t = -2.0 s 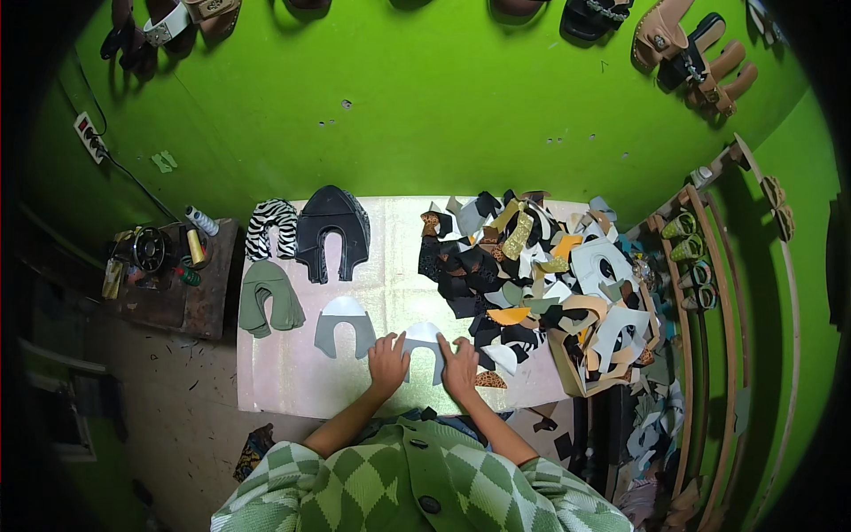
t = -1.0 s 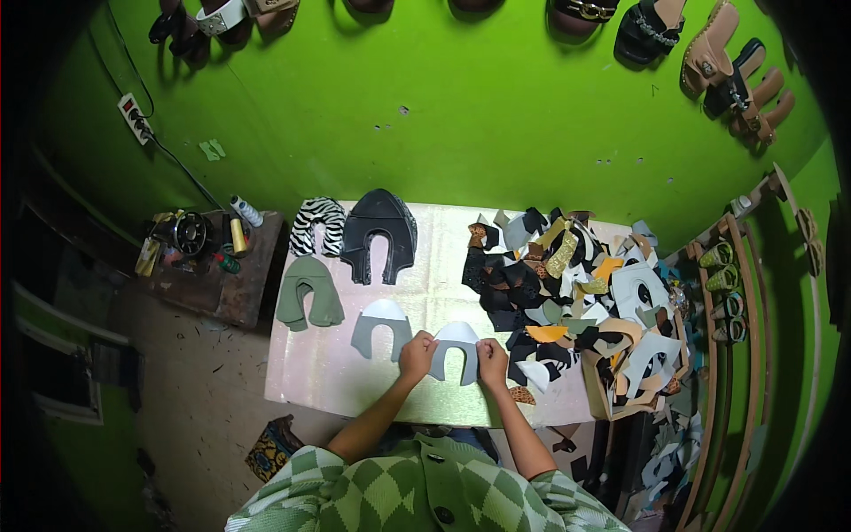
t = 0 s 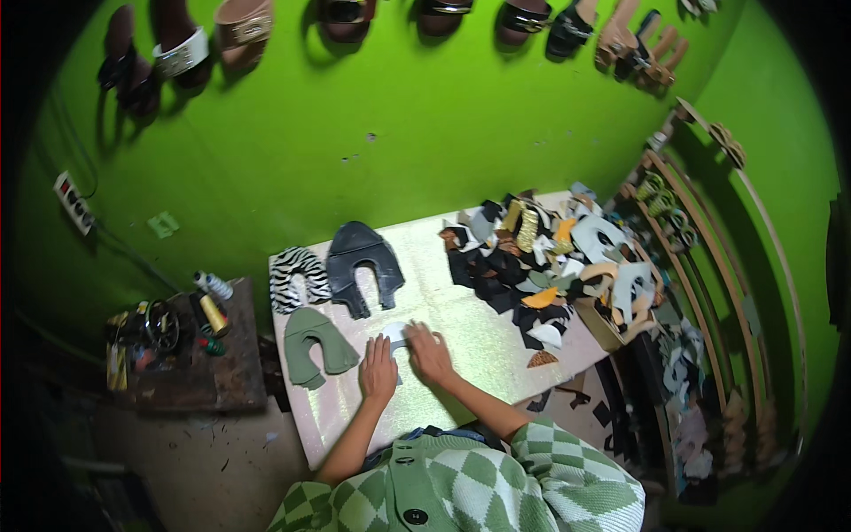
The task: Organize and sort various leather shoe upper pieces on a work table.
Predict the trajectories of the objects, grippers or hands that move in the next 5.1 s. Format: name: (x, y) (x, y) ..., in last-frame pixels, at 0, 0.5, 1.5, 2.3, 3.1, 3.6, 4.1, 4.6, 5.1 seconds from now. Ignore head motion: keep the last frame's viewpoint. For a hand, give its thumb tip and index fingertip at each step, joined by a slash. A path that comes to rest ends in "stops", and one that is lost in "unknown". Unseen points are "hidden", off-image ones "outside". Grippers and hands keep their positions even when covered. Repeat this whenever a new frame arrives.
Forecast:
gold glitter leather upper: hidden hidden hidden hidden (544, 240) (533, 218) (485, 243) stops
left hand: (392, 362)/(385, 341) (395, 362)/(387, 345) (482, 298)/(478, 280) (487, 269)/(477, 260) (485, 249)/(484, 241) (499, 257)/(490, 239) (481, 280)/(469, 270) (492, 269)/(485, 260) (509, 241)/(499, 227)
right hand: (415, 350)/(410, 329) (429, 344)/(422, 328) (475, 231)/(468, 226) (541, 259)/(536, 251) (556, 230)/(555, 236) (560, 209)/(545, 214) (537, 255)/(535, 239) (511, 261)/(509, 249) (529, 229)/(527, 250)

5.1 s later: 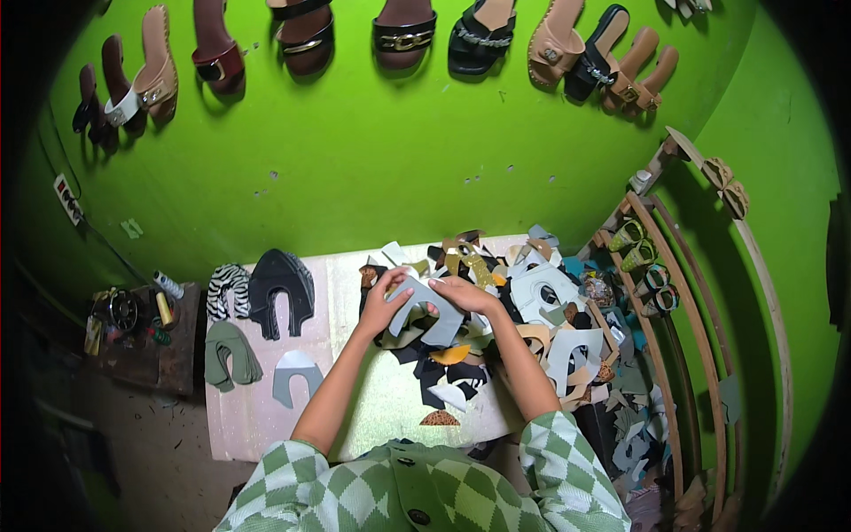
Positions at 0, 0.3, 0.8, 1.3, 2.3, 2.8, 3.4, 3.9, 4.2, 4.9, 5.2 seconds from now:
grey U-shaped leather upper: (425, 295) (401, 361) (378, 385) (373, 390) (373, 390) (373, 390) (373, 390) (373, 390) (373, 390) (375, 390) (318, 378)
white half-round toe cap: hidden hidden hidden (389, 385) (378, 371) (374, 377) (375, 378) (374, 378) (374, 378) (376, 379) (321, 364)
left hand: (409, 292)/(403, 275) (387, 359)/(382, 359) (359, 400)/(352, 392) (368, 370)/(370, 368) (363, 374)/(362, 373) (361, 385)/(352, 380) (363, 389)/(351, 385) (357, 404)/(359, 389) (363, 399)/(350, 387) (360, 391)/(354, 389) (304, 371)/(299, 371)
right hand: (431, 282)/(430, 304) (408, 347)/(404, 360) (417, 375)/(409, 376) (402, 387)/(401, 389) (385, 383)/(385, 366) (389, 379)/(393, 374) (394, 379)/(399, 374) (404, 390)/(387, 379) (405, 385)/(402, 373) (394, 385)/(400, 376) (343, 374)/(345, 371)

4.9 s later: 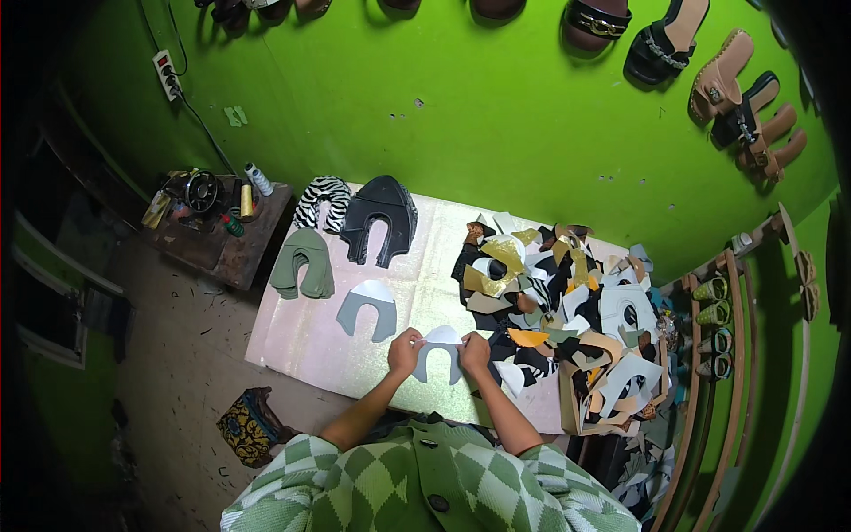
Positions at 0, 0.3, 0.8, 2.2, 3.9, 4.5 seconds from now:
grey U-shaped leather upper: (440, 346) (389, 316) (370, 303) stops
white half-round toe cap: (443, 335) (395, 304) (376, 292) stops
grey U-shaped leather upper: hidden hidden hidden hidden (539, 207) (510, 280)
gold glitter leather upper: (504, 254) (504, 254) (504, 254) (469, 270) (454, 303) (454, 303)
left hand: (423, 341)/(417, 338) (373, 305)/(369, 303) (359, 298)/(354, 293) (477, 285)/(483, 266) (525, 197)/(522, 196) (508, 275)/(510, 270)
right hand: (456, 347)/(465, 340) (414, 320)/(416, 317) (398, 308)/(404, 304) (525, 282)/(524, 268) (569, 274)/(593, 259) (515, 291)/(517, 290)

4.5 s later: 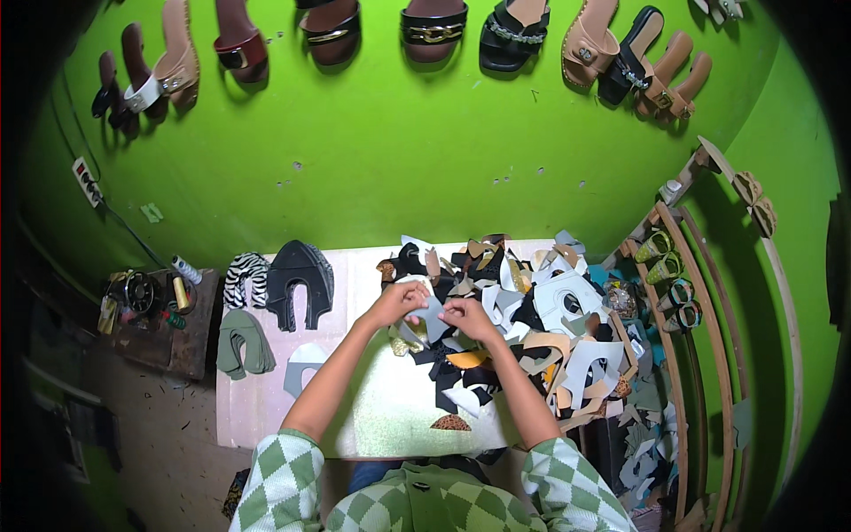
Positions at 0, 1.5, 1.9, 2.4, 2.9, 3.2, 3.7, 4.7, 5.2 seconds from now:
grey U-shaped leather upper: (428, 310) (393, 409) stops
white half-round toe cap: hidden hidden hidden (420, 252) (428, 297) (411, 358) (397, 386) (395, 392) (394, 393)
gold glitter leather upper: (403, 344) (406, 318) (403, 331) (400, 330) (397, 311) stops
left hand: (426, 305)/(428, 300) (396, 358)/(388, 329) (402, 332)/(387, 307) (394, 334)/(385, 314) (422, 322)/(417, 309) (405, 363)/(400, 352) (386, 391)/(382, 386) (376, 398)/(372, 396) (377, 399)/(372, 397)
right hand: (441, 318)/(444, 315) (424, 322)/(425, 289) (425, 292)/(420, 291) (423, 262)/(426, 252) (427, 303)/(431, 301) (412, 367)/(413, 363) (414, 393)/(419, 389) (413, 396)/(421, 395) (414, 397)/(421, 396)

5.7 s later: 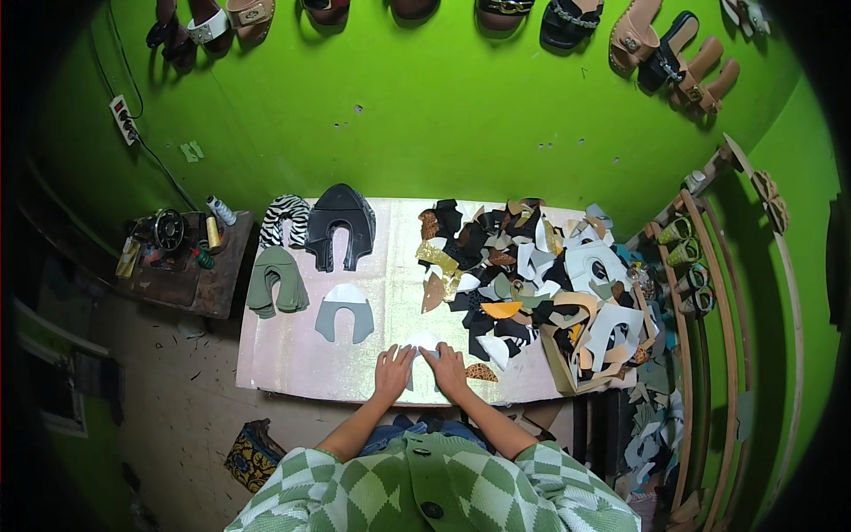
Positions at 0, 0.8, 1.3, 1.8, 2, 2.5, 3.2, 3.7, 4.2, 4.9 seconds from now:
grey U-shaped leather upper: (420, 352) (420, 352) (422, 349) (353, 312) (347, 309) stops
white half-round toe cap: (422, 339) (422, 339) (420, 337) (355, 298) (350, 297) (344, 294) stops
grey U-shaped leather upper: hidden hidden hidden hidden hidden hidden hidden (521, 258) (508, 270) (425, 355)
left hand: (409, 366)/(413, 349) (396, 362)/(394, 347) (403, 348)/(396, 347) (340, 308)/(334, 308) (336, 306)/(331, 305) (344, 325)/(337, 302) (409, 302)/(395, 279) (502, 275)/(513, 259) (486, 270)/(482, 267) (406, 383)/(408, 359)
right hand: (436, 361)/(422, 347) (456, 362)/(458, 351) (437, 344)/(442, 343) (376, 308)/(383, 310) (370, 308)/(377, 310) (361, 322)/(360, 299) (469, 295)/(467, 277) (528, 280)/(526, 272) (523, 277)/(527, 274) (439, 375)/(435, 355)

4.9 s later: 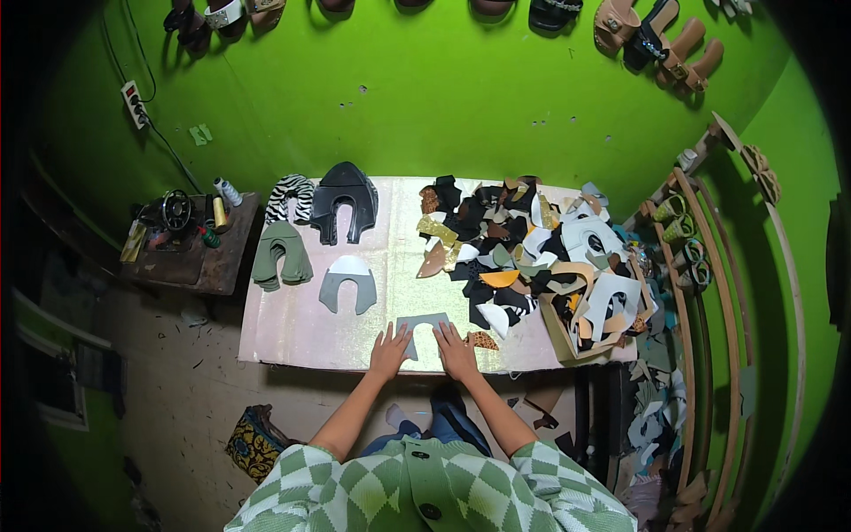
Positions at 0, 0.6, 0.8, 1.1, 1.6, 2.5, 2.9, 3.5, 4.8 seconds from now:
white half-round toe cap: hidden hidden hidden (533, 215) (502, 249) (423, 313) stops
white and tan half-round piece: (495, 318) (493, 304) (502, 283) stops
left hand: (409, 356)/(411, 331) (456, 299)/(456, 283) (470, 271)/(471, 257) (479, 262)/(482, 247) (463, 258)/(465, 250) (408, 324)/(401, 318) (408, 321)/(398, 315) (406, 322)/(395, 316) (408, 342)/(406, 318)
right hand: (441, 347)/(438, 327) (500, 310)/(498, 307) (526, 281)/(515, 273) (530, 231)/(539, 215) (510, 243)/(504, 240) (443, 314)/(449, 317) (446, 314)/(453, 318) (443, 317)/(450, 320) (463, 328)/(457, 313)

